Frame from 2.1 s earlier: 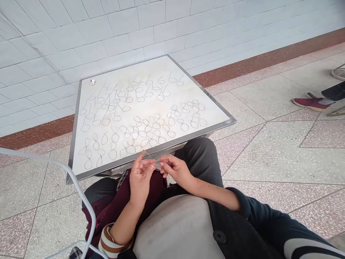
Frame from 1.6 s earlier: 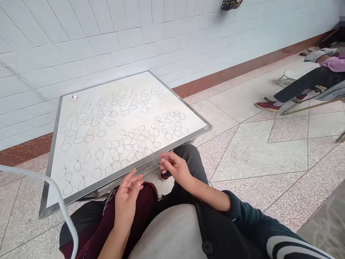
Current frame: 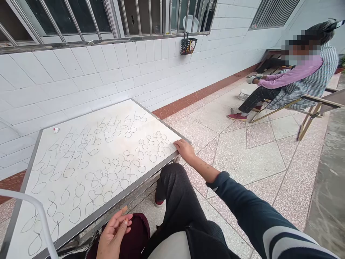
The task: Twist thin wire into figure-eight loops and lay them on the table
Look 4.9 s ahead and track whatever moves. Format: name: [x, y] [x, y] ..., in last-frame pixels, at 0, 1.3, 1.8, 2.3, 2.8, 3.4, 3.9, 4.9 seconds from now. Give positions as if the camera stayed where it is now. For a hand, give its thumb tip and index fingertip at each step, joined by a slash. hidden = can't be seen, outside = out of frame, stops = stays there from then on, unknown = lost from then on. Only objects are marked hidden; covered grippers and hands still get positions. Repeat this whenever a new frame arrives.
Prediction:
thin figure-eight wire loop: [170, 145] [166, 153] stops
thin looped wire: [84, 162] [84, 162] [84, 162] [84, 162] [84, 162] [87, 166] [75, 213] [97, 224]
left hand: [127, 218]/[125, 209] [123, 216]/[128, 206] [129, 217]/[135, 211] unknown

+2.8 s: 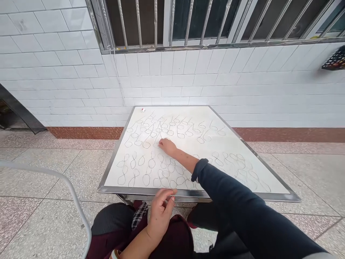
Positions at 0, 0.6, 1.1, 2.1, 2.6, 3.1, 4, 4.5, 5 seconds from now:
thin looped wire: [158, 143] [159, 143] [162, 176] [179, 199] [177, 201] [183, 199] [183, 199] [180, 198] [177, 201]
left hand: [174, 198]/[177, 193] [174, 198]/[178, 194] [152, 182]/[152, 176] [174, 199]/[177, 193] [174, 199]/[177, 195] [176, 201]/[178, 195] [177, 204]/[171, 187] [173, 200]/[165, 186] [169, 199]/[161, 184]
right hand: [160, 145]/[160, 145] [160, 145]/[160, 144] [167, 176]/[166, 177] [181, 200]/[180, 202] [178, 203]/[179, 201] [192, 194]/[185, 193] [192, 193]/[185, 190] [189, 195]/[182, 193] [192, 198]/[182, 194]

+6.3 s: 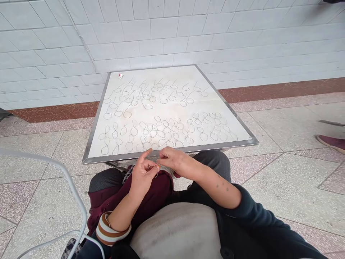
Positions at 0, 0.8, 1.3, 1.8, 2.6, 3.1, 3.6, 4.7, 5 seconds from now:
thin looped wire: [157, 168] [156, 170] [158, 168] [160, 170] [160, 171] [153, 163] [148, 165] [153, 164] [155, 163]
left hand: [159, 166]/[151, 150] [158, 165]/[154, 151] [158, 166]/[155, 153] [161, 166]/[155, 151] [161, 167]/[155, 151] [151, 161]/[143, 149] [150, 160]/[142, 150] [152, 160]/[142, 148] [153, 162]/[144, 148]
right hand: [165, 163]/[163, 171] [159, 160]/[159, 162] [158, 159]/[155, 159] [158, 157]/[156, 159] [158, 157]/[157, 160] [153, 167]/[155, 161] [151, 170]/[151, 169] [156, 163]/[150, 164] [157, 161]/[151, 160]

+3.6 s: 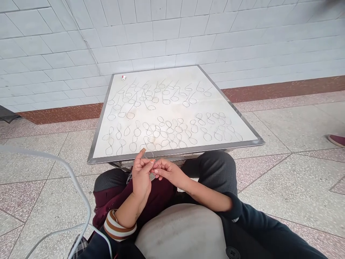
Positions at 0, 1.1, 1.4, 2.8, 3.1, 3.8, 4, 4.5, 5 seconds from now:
right hand: [155, 170]/[155, 169] [159, 164]/[154, 164] [161, 162]/[155, 160] [155, 167]/[157, 161] [155, 167]/[155, 163] [162, 162]/[158, 160] [163, 161]/[158, 161] [162, 161]/[158, 162] [160, 162]/[158, 159]

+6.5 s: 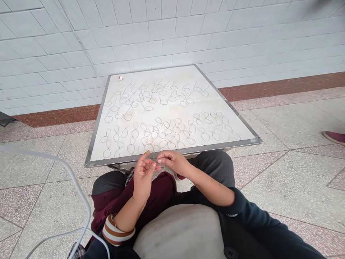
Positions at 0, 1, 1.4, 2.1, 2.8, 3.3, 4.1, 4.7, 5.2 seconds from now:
right hand: [157, 161]/[158, 164] [158, 163]/[157, 167] [158, 164]/[154, 167] [160, 160]/[160, 163] [160, 158]/[161, 162] [160, 159]/[161, 162] [157, 160]/[157, 163] [157, 161]/[152, 159] [156, 165]/[156, 164]

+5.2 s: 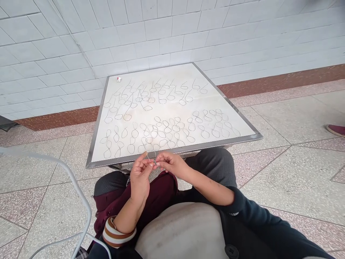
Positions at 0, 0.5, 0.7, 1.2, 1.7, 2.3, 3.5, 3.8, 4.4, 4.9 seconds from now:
left hand: [152, 163]/[147, 153] [154, 164]/[147, 154] [155, 164]/[148, 154] [153, 164]/[145, 153] [156, 164]/[147, 153] [159, 165]/[149, 153] [160, 165]/[153, 155] [159, 165]/[154, 155] stops
right hand: [157, 164]/[157, 163] [156, 165]/[158, 164] [155, 166]/[159, 164] [156, 165]/[158, 164] [158, 160]/[155, 157] [156, 159]/[152, 154] [157, 158]/[156, 165] [157, 161]/[159, 160] [154, 160]/[159, 157] [158, 158]/[152, 157]

